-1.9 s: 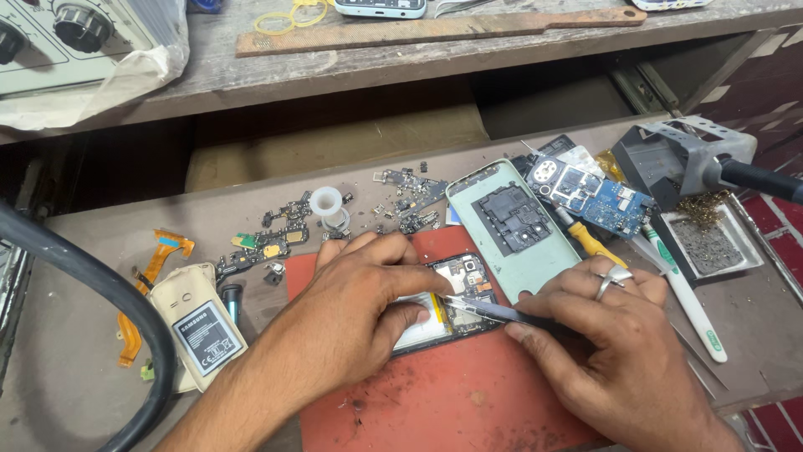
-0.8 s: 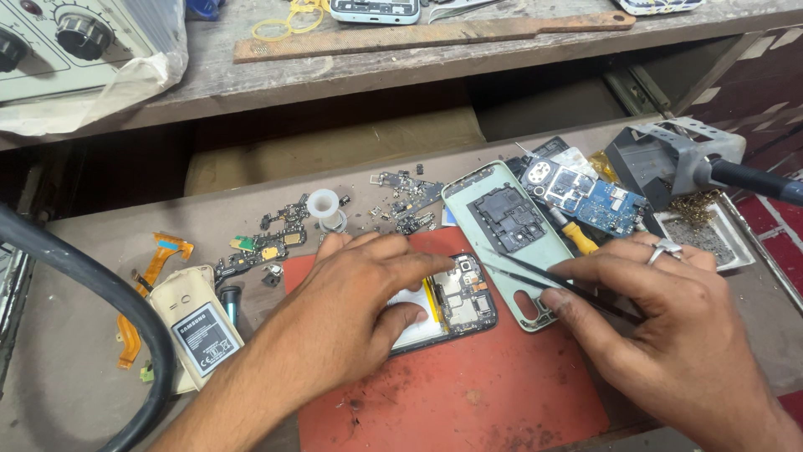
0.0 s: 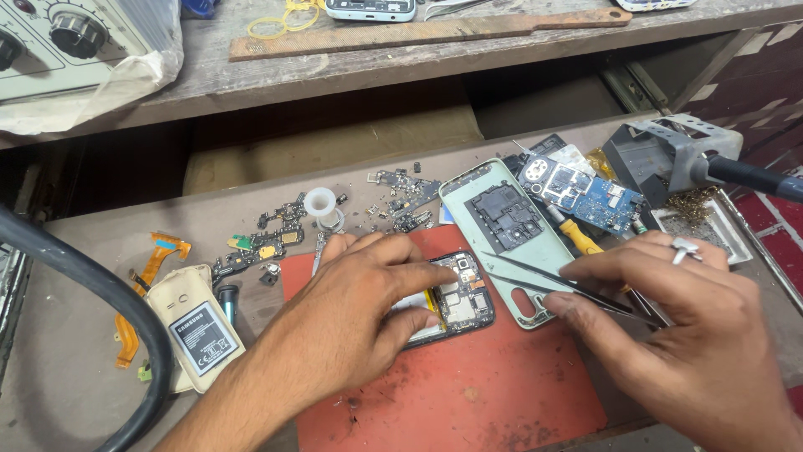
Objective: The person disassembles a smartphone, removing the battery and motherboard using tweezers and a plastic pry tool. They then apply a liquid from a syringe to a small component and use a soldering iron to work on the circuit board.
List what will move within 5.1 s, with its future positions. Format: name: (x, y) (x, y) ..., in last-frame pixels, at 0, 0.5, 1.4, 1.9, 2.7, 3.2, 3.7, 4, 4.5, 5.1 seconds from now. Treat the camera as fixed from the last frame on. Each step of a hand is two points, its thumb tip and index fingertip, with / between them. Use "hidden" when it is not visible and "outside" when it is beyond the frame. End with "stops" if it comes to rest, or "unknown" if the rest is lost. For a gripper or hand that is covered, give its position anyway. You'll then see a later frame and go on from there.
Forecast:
opened smartphone body: (403, 305) (405, 304) (411, 300) (422, 299) (419, 308) (410, 315) (404, 314) (410, 313) stops
black tweezers: (571, 286) (589, 271) (592, 261) (609, 249) (603, 261) (484, 278) (457, 217) (445, 224) (419, 228) (419, 199)
white phone battery with yellow edges: (405, 314) (407, 317) (404, 306) (425, 301) (425, 314) (410, 329) (405, 326) (411, 325) stops
left hand: (419, 324)/(445, 282) (445, 346)/(460, 300) (414, 346)/(402, 247) (455, 312)/(399, 241) (463, 316)/(390, 253) (409, 292)/(428, 239) (391, 260)/(388, 253) (408, 372)/(376, 217) (396, 394)/(376, 237) (401, 392)/(372, 272)
right hand: (559, 309)/(577, 277) (584, 283)/(629, 210) (592, 275)/(646, 183) (598, 253)/(601, 231) (586, 259)/(586, 243) (516, 305)/(466, 258) (487, 210)/(478, 177) (462, 215)/(453, 197) (425, 218)/(426, 208) (421, 176)/(413, 148)

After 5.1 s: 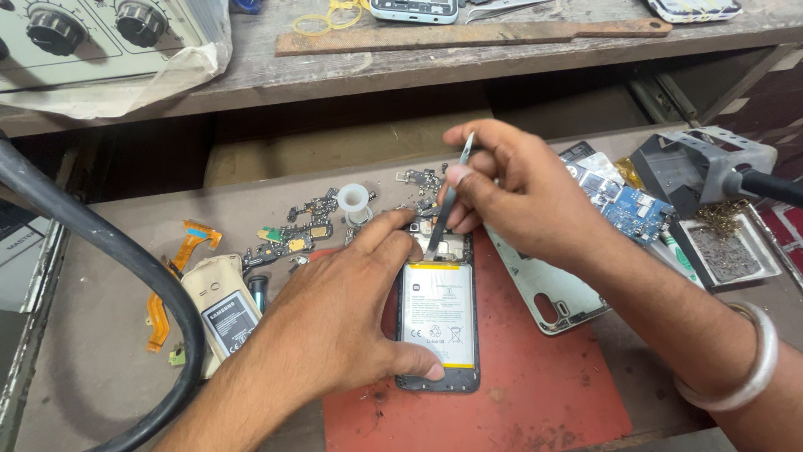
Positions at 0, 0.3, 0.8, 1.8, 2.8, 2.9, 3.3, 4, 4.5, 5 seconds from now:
black tweezers: (449, 195) (538, 141) (498, 227) (574, 167) (557, 225) (549, 219) (541, 227) (544, 284) (572, 269) (590, 261)
white phone battery with yellow edges: (438, 315) (439, 313) (446, 303) (545, 240) stops
left hand: (427, 382)/(400, 265) (428, 377)/(408, 257) (431, 378)/(420, 244) (433, 378)/(419, 217) (409, 285)/(427, 218) (410, 280)/(423, 216) (423, 300)/(429, 231) (435, 342)/(449, 260) (389, 342)/(487, 308) (386, 349)/(459, 290)
right hand: (453, 172)/(445, 145) (516, 127)/(497, 97) (458, 264)/(458, 265) (535, 199)/(554, 190) (558, 227)/(542, 217) (550, 240)/(540, 211) (539, 242)/(528, 216) (535, 303)/(515, 277) (565, 289)/(549, 262) (580, 279)/(567, 252)

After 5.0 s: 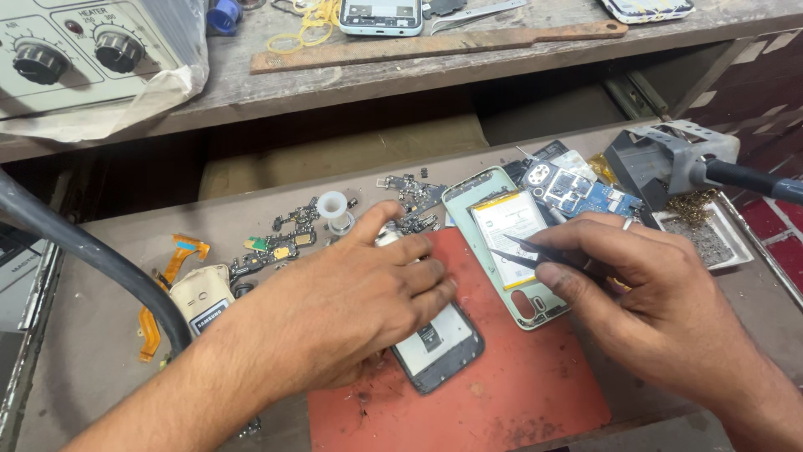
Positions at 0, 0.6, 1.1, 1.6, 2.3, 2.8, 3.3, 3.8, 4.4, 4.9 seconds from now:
opened smartphone body: (415, 308) (392, 290) stops
black tweezers: (558, 257) (549, 264) (547, 232) (521, 169) (476, 187) (474, 182) (450, 193) (456, 184) (536, 149) (536, 158)
left hand: (367, 353)/(437, 292) (398, 333)/(400, 263) (425, 317)/(424, 254) (432, 333)/(425, 248) (437, 338)/(437, 246) (433, 333)/(433, 256) (433, 335)/(441, 250) (433, 335)/(445, 244) (432, 329)/(448, 247) (431, 333)/(451, 239)
right hand: (549, 275)/(537, 249) (543, 275)/(518, 244) (539, 246)/(536, 224) (508, 198)/(502, 172) (476, 202)/(475, 125) (481, 202)/(463, 122) (464, 206)/(432, 131) (467, 204)/(442, 107) (519, 164)/(511, 131) (525, 176)/(516, 142)

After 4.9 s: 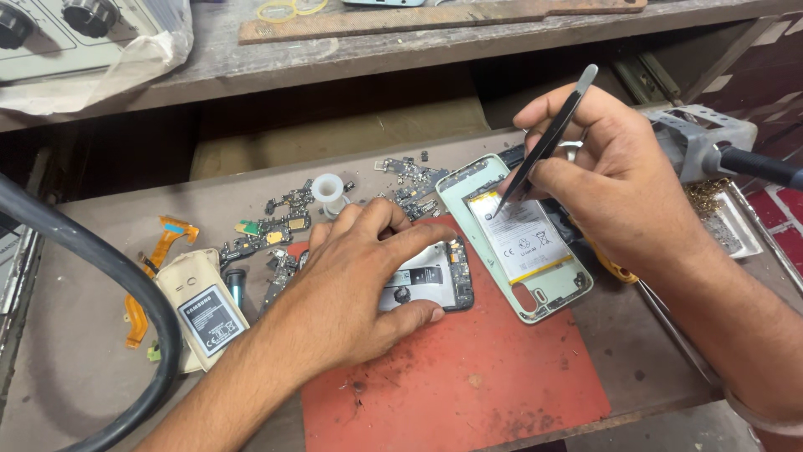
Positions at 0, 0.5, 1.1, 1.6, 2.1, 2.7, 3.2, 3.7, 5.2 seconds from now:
black tweezers: (545, 142) (538, 137) (513, 165) (511, 197) (504, 210) stops
left hand: (428, 324)/(452, 227) (429, 325)/(448, 226) (430, 324)/(430, 228) (441, 294)/(452, 242) (439, 266)/(471, 249) (431, 257)/(457, 259) (425, 256)/(452, 264) (423, 259)/(450, 264) (399, 288)/(460, 257)
right hand: (532, 161)/(524, 124) (530, 161)/(521, 119) (500, 166)/(493, 178) (488, 189)/(492, 210) (474, 215)/(489, 223) (483, 218)/(485, 220) (482, 214)/(486, 219) (483, 214)/(487, 219) (473, 214)/(485, 221)

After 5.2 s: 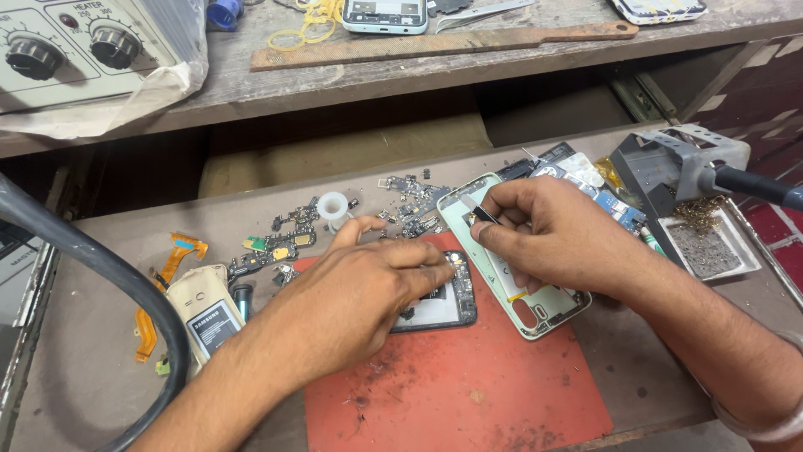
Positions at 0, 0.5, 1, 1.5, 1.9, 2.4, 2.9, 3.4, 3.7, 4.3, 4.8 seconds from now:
black tweezers: (502, 229) (500, 227) (500, 226) (507, 220) (505, 219) (501, 222) (502, 222) (501, 222) (500, 222) (511, 193) (507, 196)
left hand: (399, 301)/(457, 271) (419, 349)/(416, 254) (402, 341)/(414, 256) (402, 337)/(410, 253) (413, 336)/(418, 251) (403, 338)/(414, 253) (409, 338)/(417, 253) (402, 339)/(415, 254) (402, 337)/(415, 252) (418, 343)/(420, 250) (447, 343)/(440, 256)
right hand: (470, 229)/(482, 236) (470, 228)/(484, 240) (469, 227)/(475, 231) (472, 217)/(484, 233) (472, 218)/(476, 232) (469, 223)/(473, 232) (474, 223)/(473, 235) (470, 223)/(474, 234) (474, 223)/(473, 235) (516, 165)/(508, 187) (517, 207)/(514, 168)

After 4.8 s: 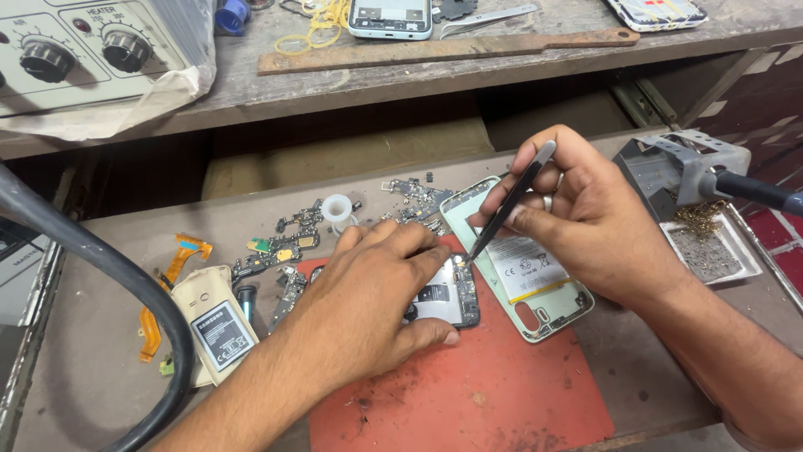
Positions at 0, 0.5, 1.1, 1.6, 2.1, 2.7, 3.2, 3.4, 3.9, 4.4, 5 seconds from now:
black tweezers: (511, 201) (497, 200) (471, 195) (463, 196) (538, 205) (494, 263) (460, 261) (442, 262) (494, 265) (459, 271) (423, 277)
left hand: (451, 346)/(443, 259) (450, 346)/(441, 266) (448, 346)/(458, 264) (450, 347)/(461, 267) (447, 349)/(461, 266) (449, 350)/(460, 269) (445, 352)/(448, 295) (443, 351)/(446, 294) (439, 353)/(467, 278) (446, 348)/(448, 296) (450, 346)/(447, 276)
right hand: (520, 211)/(517, 173) (494, 210)/(485, 193) (479, 201)/(462, 179) (470, 203)/(454, 185) (520, 236)/(512, 184) (496, 289)/(478, 276) (467, 294)/(467, 285) (450, 295)/(460, 288) (493, 297)/(482, 284) (478, 308)/(477, 296) (454, 304)/(448, 286)

